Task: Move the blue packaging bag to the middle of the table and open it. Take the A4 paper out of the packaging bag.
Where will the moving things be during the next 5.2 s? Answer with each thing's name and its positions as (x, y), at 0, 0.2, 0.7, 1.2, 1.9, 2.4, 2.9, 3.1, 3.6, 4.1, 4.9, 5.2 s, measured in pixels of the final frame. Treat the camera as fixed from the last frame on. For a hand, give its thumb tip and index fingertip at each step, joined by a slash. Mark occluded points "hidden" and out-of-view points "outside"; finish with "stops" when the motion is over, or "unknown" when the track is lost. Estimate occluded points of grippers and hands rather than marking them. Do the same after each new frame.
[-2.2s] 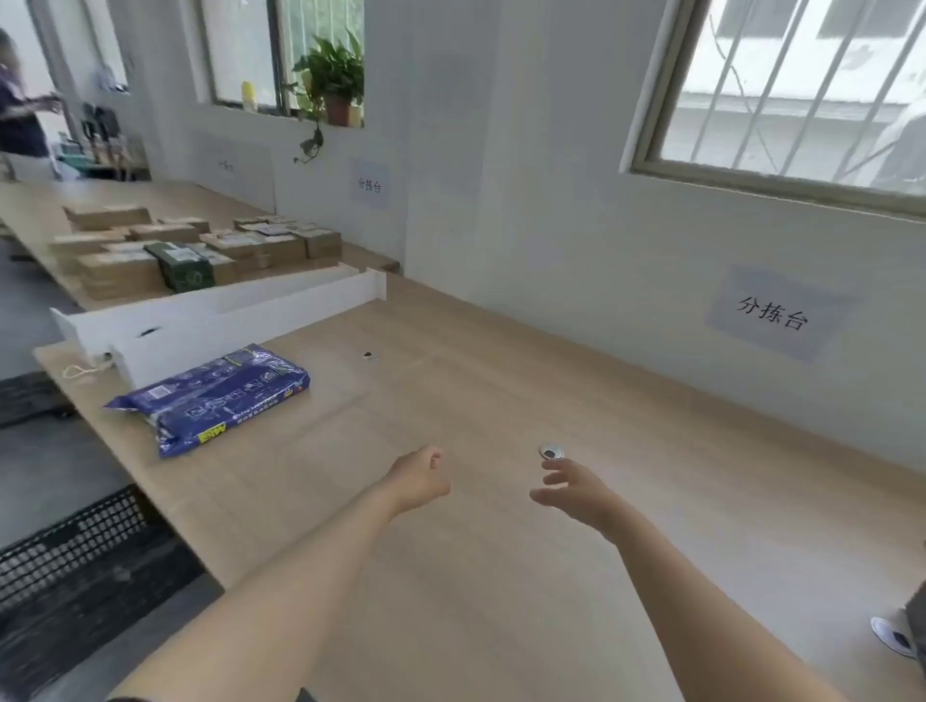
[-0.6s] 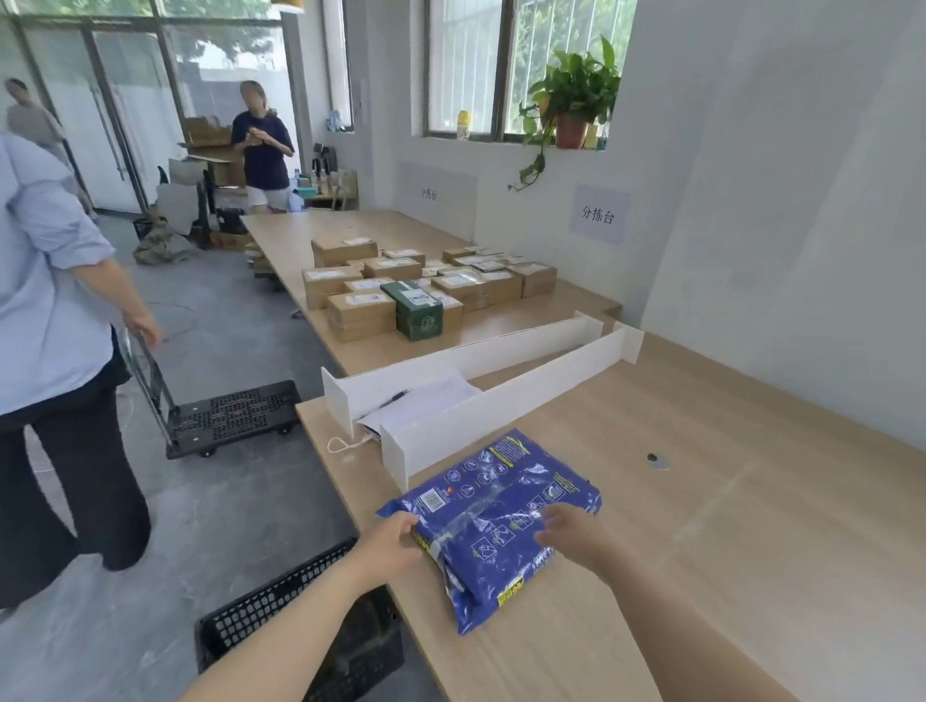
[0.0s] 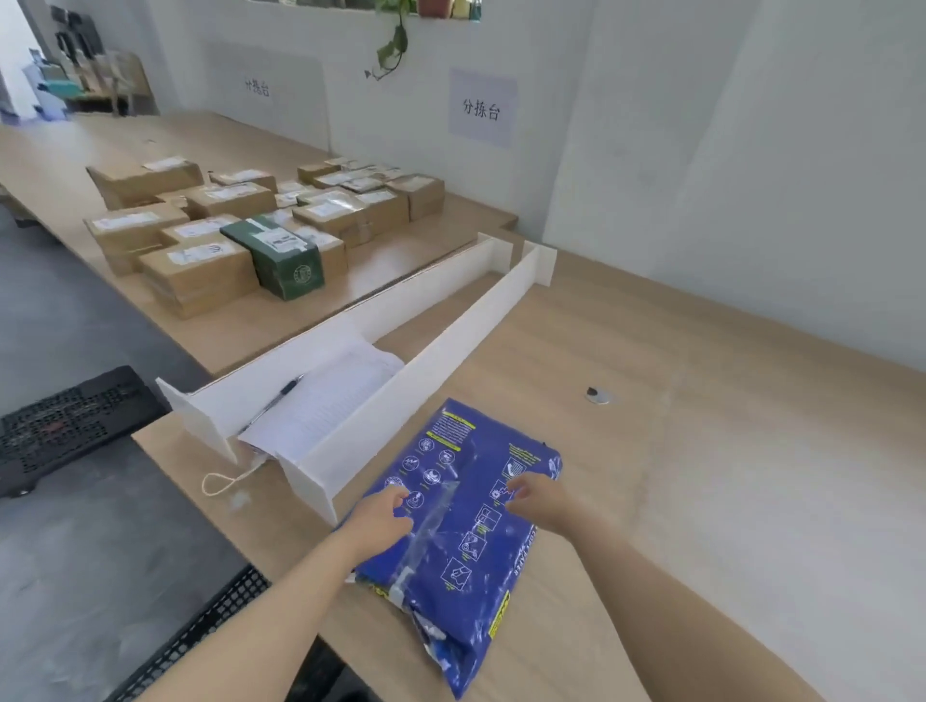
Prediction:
clear tape strip: (424, 538) (424, 538) (427, 536) (427, 549) (421, 551) (412, 596) outside outside (373, 693) stops
left hand: (408, 520)/(405, 491) (415, 495)/(418, 471) (410, 484)/(426, 467) (412, 490)/(429, 474) (385, 530)/(407, 509) (367, 556)/(389, 526) (354, 580)/(372, 547) (348, 579)/(366, 549) (372, 571)/(393, 532) (379, 590)/(414, 529) (338, 529)/(410, 502) (365, 519)/(398, 492)
right hand: (509, 501)/(510, 484) (492, 490)/(493, 476) (458, 490)/(468, 485) (457, 487)/(458, 494) (432, 546)/(435, 551) (419, 642)/(416, 641) outside outside (453, 617)/(461, 604) (404, 617)/(439, 545) (463, 643)/(467, 570) (475, 586)/(495, 574)

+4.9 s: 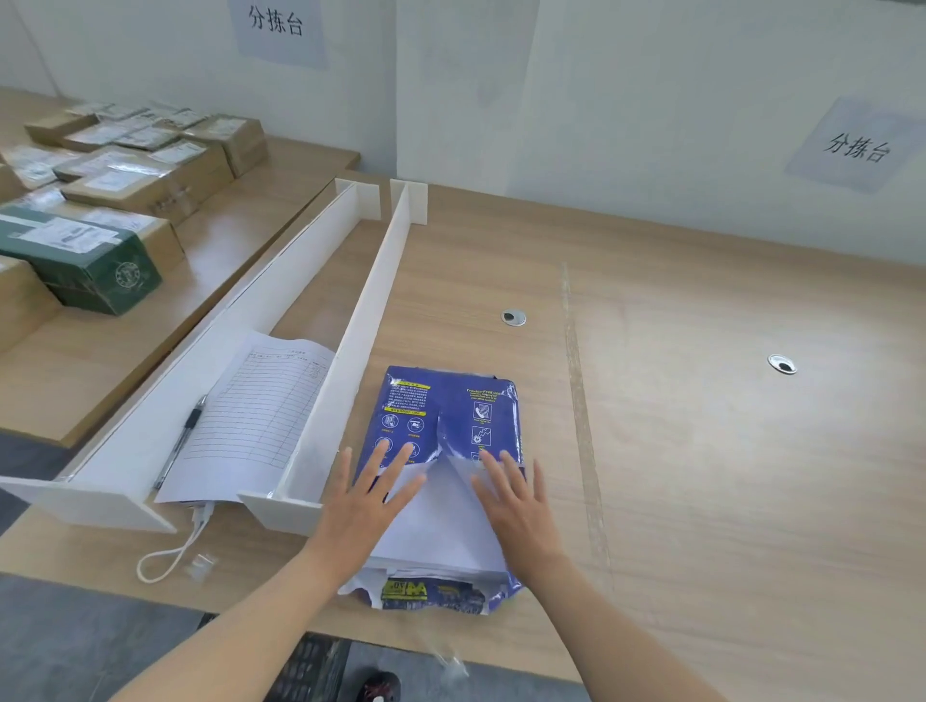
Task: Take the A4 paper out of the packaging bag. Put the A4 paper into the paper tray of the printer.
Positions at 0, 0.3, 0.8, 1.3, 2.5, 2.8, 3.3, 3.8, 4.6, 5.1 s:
white A4 paper sheets: (437, 524) (437, 524) (437, 524) (434, 512) (436, 499) (429, 486) (423, 482) (434, 488) (488, 362) (561, 384)
left hand: (346, 540)/(411, 481) (367, 517)/(386, 477) (377, 525)/(386, 520) (397, 557)/(415, 496) (402, 557)/(411, 530) (370, 473)/(385, 478) (370, 475)/(375, 492) (403, 469)/(405, 475) (488, 294)/(482, 281) (507, 327)/(525, 307)
right hand: (513, 575)/(489, 515) (499, 525)/(509, 506) (486, 533)/(470, 508) (459, 560)/(454, 501) (477, 543)/(446, 514) (485, 528)/(453, 511) (498, 496)/(454, 462) (538, 483)/(476, 465) (591, 381)/(556, 380) (631, 389)/(639, 365)

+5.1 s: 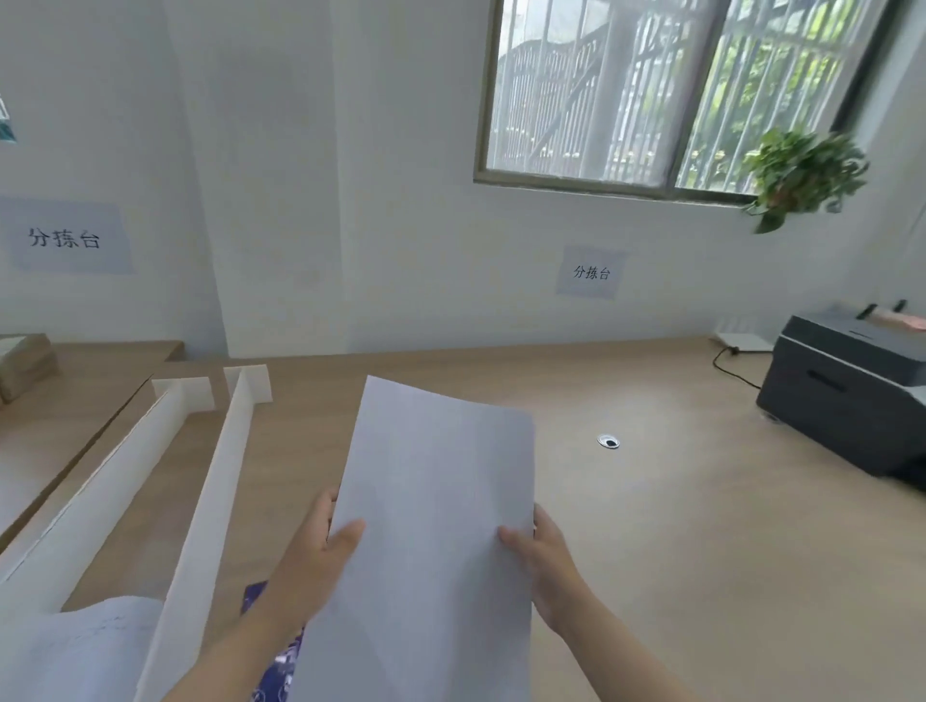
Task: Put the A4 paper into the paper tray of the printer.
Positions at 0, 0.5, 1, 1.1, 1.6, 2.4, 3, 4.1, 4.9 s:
white A4 paper sheets: (431, 550) (578, 582) (832, 579) (906, 594) outside outside outside outside outside
left hand: (361, 520)/(372, 497) (508, 545)/(515, 527) (752, 521)/(753, 507) (822, 534)/(823, 518) outside (921, 427)/(913, 421) (910, 446)/(903, 427) outside outside
right hand: (488, 539)/(490, 508) (651, 592)/(649, 561) (921, 592)/(908, 559) outside outside outside outside outside outside

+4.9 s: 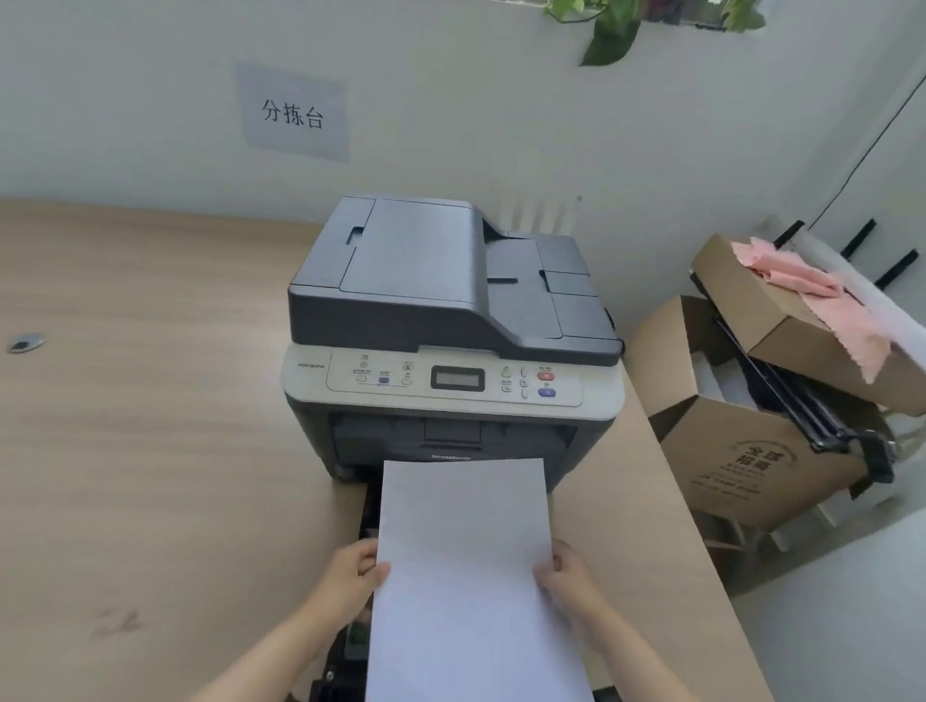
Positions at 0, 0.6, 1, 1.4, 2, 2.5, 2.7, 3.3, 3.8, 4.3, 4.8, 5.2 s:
white A4 paper sheets: (467, 586) (459, 577) (456, 595) (448, 570) (451, 554) stops
black printer paper tray: (463, 622) (463, 622) (463, 622) (463, 622) (463, 622) (463, 622) (463, 622) (463, 622) (463, 622) (463, 622) (448, 600) (449, 587)
left hand: (384, 566)/(401, 552) (381, 553)/(391, 550) (374, 596)/(373, 576) (375, 532)/(376, 538) (374, 528)/(388, 504) (367, 569)/(389, 545) (363, 559)/(382, 535) (349, 588)/(357, 553) (349, 595)/(364, 552) (366, 616)/(379, 589) outside/(358, 680) (317, 692)/(358, 659)
right hand: (542, 578)/(530, 553) (529, 560)/(519, 541) (532, 586)/(518, 560) (524, 547)/(510, 527) (520, 525)/(520, 490) (515, 551)/(503, 516) (511, 554)/(499, 520) (549, 585)/(542, 569) (552, 589)/(541, 570) (541, 603)/(531, 580) outside/(527, 677) (558, 697)/(525, 655)

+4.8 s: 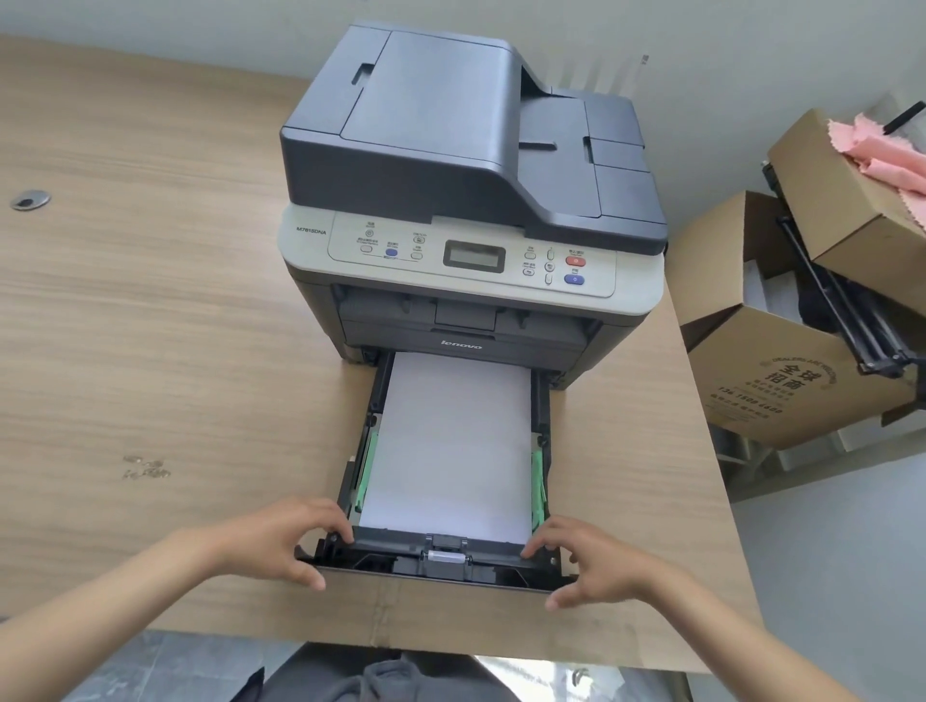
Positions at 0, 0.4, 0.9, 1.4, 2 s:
black printer paper tray: (450, 478) (453, 468) (459, 416) (466, 399) (460, 392)
left hand: (334, 578)/(361, 536) (324, 541)/(363, 518) (354, 421)/(341, 379) (369, 379)/(333, 313) (370, 360)/(334, 320)
right hand: (538, 597)/(520, 548) (547, 567)/(520, 530) (540, 445)/(602, 387) (541, 401)/(591, 348) (542, 385)/(591, 351)

